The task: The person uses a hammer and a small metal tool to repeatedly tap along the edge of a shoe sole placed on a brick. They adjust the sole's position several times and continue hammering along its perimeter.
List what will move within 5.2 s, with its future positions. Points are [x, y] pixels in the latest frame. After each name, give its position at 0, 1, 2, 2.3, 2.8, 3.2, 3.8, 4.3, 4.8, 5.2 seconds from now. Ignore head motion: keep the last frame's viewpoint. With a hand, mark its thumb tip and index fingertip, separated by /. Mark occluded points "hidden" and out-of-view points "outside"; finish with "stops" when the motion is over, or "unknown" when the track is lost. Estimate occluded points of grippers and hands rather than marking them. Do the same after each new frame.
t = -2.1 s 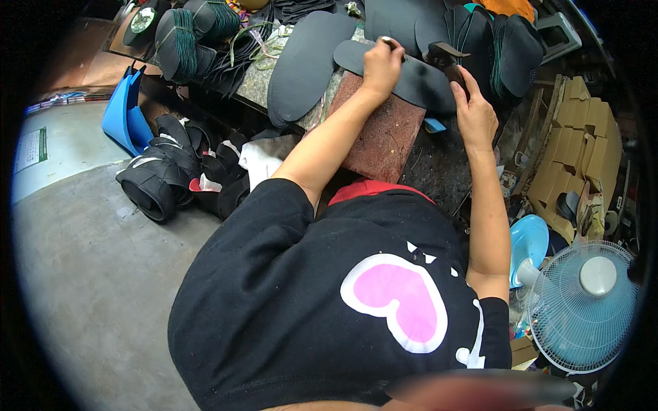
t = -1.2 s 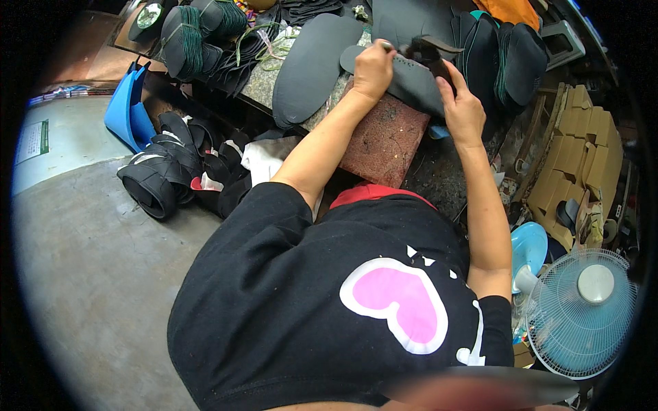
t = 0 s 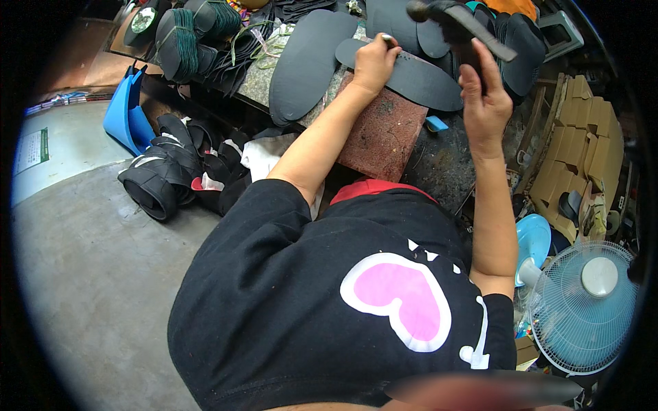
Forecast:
claw hammer with wooden handle: [460, 33] [448, 74] [450, 57] [451, 47] [463, 44] [444, 67] [462, 29] [447, 60] [437, 63] [444, 68]
small metal punch: [390, 41] [372, 39] [370, 40] [397, 43] [381, 41] [372, 39] [371, 40] [373, 42] [377, 41] [367, 42]
left hand: [398, 48]/[391, 44] [383, 35]/[380, 35] [378, 38]/[376, 39] [398, 50]/[392, 45] [394, 45]/[387, 44] [382, 35]/[380, 38] [385, 44]/[378, 43] [384, 41]/[380, 42] [389, 42]/[384, 40] [379, 42]/[375, 42]
right hand: [462, 69]/[468, 46] [455, 91]/[460, 77] [456, 77]/[462, 62] [449, 73]/[459, 53] [469, 77]/[474, 58] [453, 86]/[458, 73] [464, 69]/[471, 46] [455, 79]/[461, 65] [445, 83]/[450, 69] [452, 85]/[457, 73]

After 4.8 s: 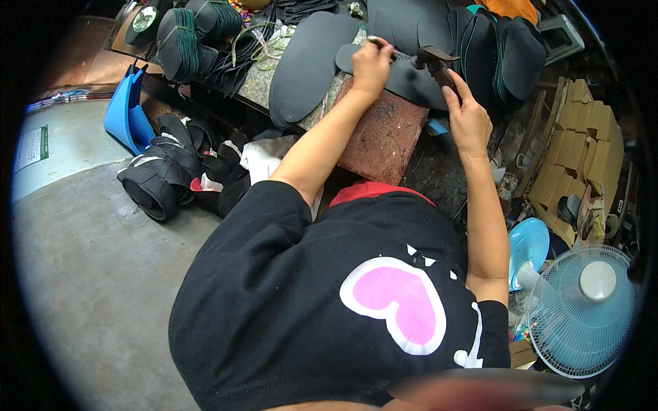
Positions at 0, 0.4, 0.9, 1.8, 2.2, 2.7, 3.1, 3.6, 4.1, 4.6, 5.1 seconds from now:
claw hammer with wooden handle: [438, 67] [445, 72] [432, 56] [387, 122] [387, 122] [387, 122] [383, 115] [456, 68] [455, 64] [444, 69] [436, 75]
small metal punch: [378, 44] [368, 45] [391, 48] [323, 39] [304, 50] [312, 45] [297, 17] [363, 66] [365, 74] [339, 46] [345, 46]
black shoe sole: [406, 78] [406, 78] [406, 78] [452, 45] [471, 50] stops
black shoe sole: [307, 66] [307, 66] [307, 66] [307, 66] [321, 55] [327, 67] [324, 42] [390, 73] [392, 78] [396, 77] [389, 74]
left hand: [390, 45]/[385, 43] [380, 45]/[376, 45] [397, 52]/[388, 48] [330, 33]/[330, 34] [311, 47]/[306, 50] [323, 46]/[319, 46] [309, 15]/[308, 16] [362, 57]/[363, 58] [368, 66]/[367, 67] [346, 44]/[343, 44] [357, 44]/[352, 45]
right hand: [445, 87]/[450, 73] [453, 89]/[458, 76] [434, 79]/[440, 63] [478, 71]/[485, 58] [463, 86]/[462, 72] [449, 81]/[460, 71] [409, 132]/[410, 113] [449, 93]/[458, 92] [443, 94]/[451, 89] [463, 95]/[464, 78] [441, 94]/[451, 84]

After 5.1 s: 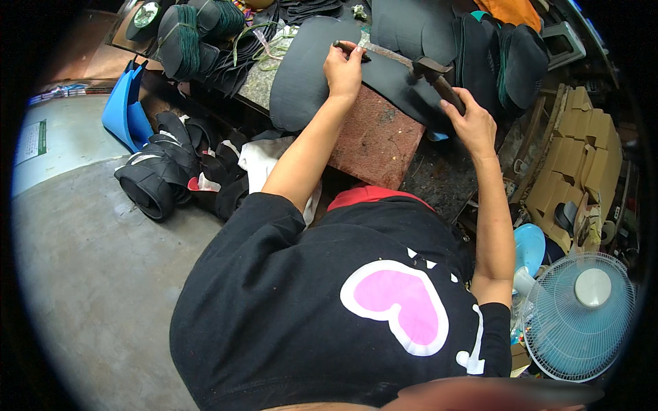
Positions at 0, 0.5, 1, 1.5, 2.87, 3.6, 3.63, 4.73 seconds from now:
claw hammer with wooden handle: [438, 81] [437, 85] [443, 71] [439, 73] [459, 57] [448, 69] stops
small metal punch: [347, 48] [357, 36] [368, 43] [377, 40] [402, 49] [404, 49] [397, 46] [419, 59]
black shoe sole: [396, 82] [416, 88] stops
left hand: [360, 47]/[354, 47] [369, 37]/[364, 37] [380, 43]/[375, 43] [388, 45]/[382, 43] [409, 55]/[403, 50] [409, 53]/[402, 50] [406, 51]/[400, 49] [422, 62]/[416, 57]
right hand: [443, 100]/[453, 90] [441, 102]/[450, 94] [447, 88]/[456, 74] [443, 91]/[452, 72] [452, 87]/[468, 62] [454, 92]/[466, 72] [456, 94]/[467, 77] [460, 96]/[473, 78]

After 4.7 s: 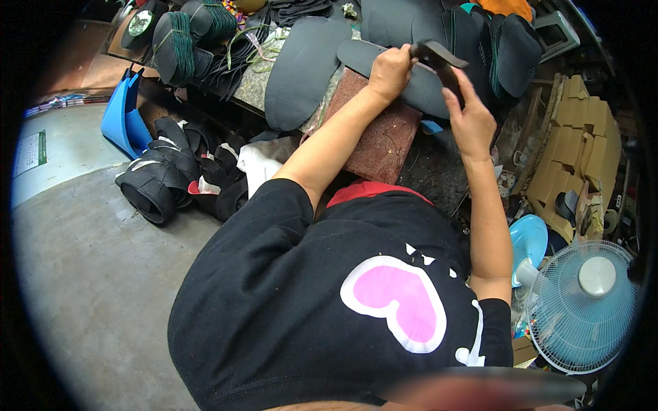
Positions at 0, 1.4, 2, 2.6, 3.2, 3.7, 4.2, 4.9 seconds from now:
claw hammer with wooden handle: [441, 65] [443, 46] [442, 65] [432, 69] [427, 50] [440, 69] [443, 67] [447, 62]
small metal punch: [410, 53] [368, 36] [363, 40] [357, 38] [395, 45] [375, 41] [378, 41] [404, 48]
left hand: [413, 57]/[408, 52] [380, 42]/[373, 39] [373, 38]/[370, 37] [370, 37]/[368, 36] [397, 50]/[391, 46] [386, 43]/[382, 43] [390, 45]/[385, 43] [408, 53]/[400, 48]
right hand: [452, 88]/[464, 69] [450, 78]/[459, 57] [447, 86]/[455, 69] [439, 86]/[445, 71] [440, 74]/[450, 53] [449, 86]/[455, 70] [448, 89]/[456, 73] [450, 86]/[459, 68]

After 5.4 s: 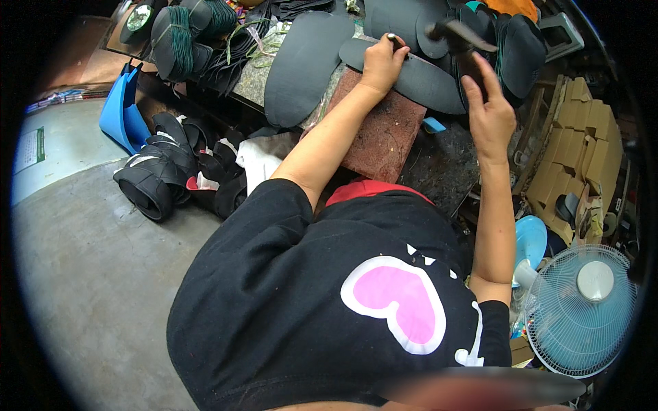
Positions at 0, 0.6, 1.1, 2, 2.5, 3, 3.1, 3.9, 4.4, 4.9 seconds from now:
claw hammer with wooden handle: [462, 49] [443, 73] [462, 31] [468, 35] [447, 71] [447, 68] [448, 74] [439, 70] [445, 56] [438, 63]
small metal punch: [397, 42] [362, 36] [369, 37] [394, 40] [379, 39] [386, 40] [379, 40] [382, 39] [367, 37] [375, 38]
left hand: [406, 48]/[400, 45] [374, 33]/[371, 32] [383, 41]/[376, 39] [401, 47]/[394, 44] [391, 41]/[388, 41] [399, 44]/[393, 43] [393, 40]/[390, 41] [392, 37]/[387, 37] [382, 39]/[376, 39] [389, 40]/[382, 38]
right hand: [466, 82]/[476, 62] [448, 94]/[455, 78] [465, 70]/[474, 47] [460, 72]/[472, 50] [454, 89]/[460, 75] [453, 89]/[460, 75] [454, 93]/[460, 79] [448, 91]/[454, 74] [453, 80]/[461, 59] [446, 85]/[453, 67]

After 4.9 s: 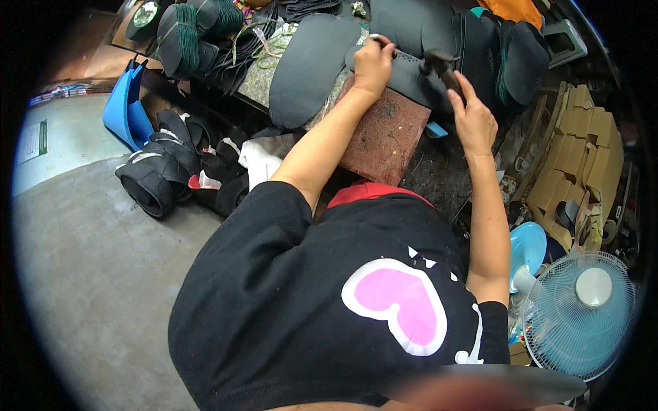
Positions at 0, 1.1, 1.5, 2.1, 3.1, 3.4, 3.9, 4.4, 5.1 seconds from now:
claw hammer with wooden handle: [442, 69] [451, 64] [450, 65] [457, 55] [468, 50] [448, 78] [468, 49] [411, 96] [388, 128]
small metal punch: [380, 42] [389, 43] [401, 45] [375, 42] [400, 44] [380, 42] [383, 45] [377, 41] [341, 37]
black shoe sole: [409, 79] [409, 79] [409, 79] [409, 79] [409, 79] [409, 79] [409, 79] [409, 79] [392, 70]
left hand: [394, 45]/[387, 42] [402, 49]/[395, 46] [410, 53]/[403, 50] [389, 46]/[383, 45] [407, 53]/[400, 49] [393, 42]/[388, 42] [396, 49]/[389, 48] [385, 38]/[382, 39] [350, 35]/[347, 36]
right hand: [449, 91]/[457, 73] [458, 88]/[466, 69] [452, 89]/[460, 72] [462, 82]/[470, 62] [458, 83]/[473, 62] [453, 98]/[461, 81] [470, 85]/[479, 64] [426, 116]/[429, 94] [438, 94]/[418, 65]

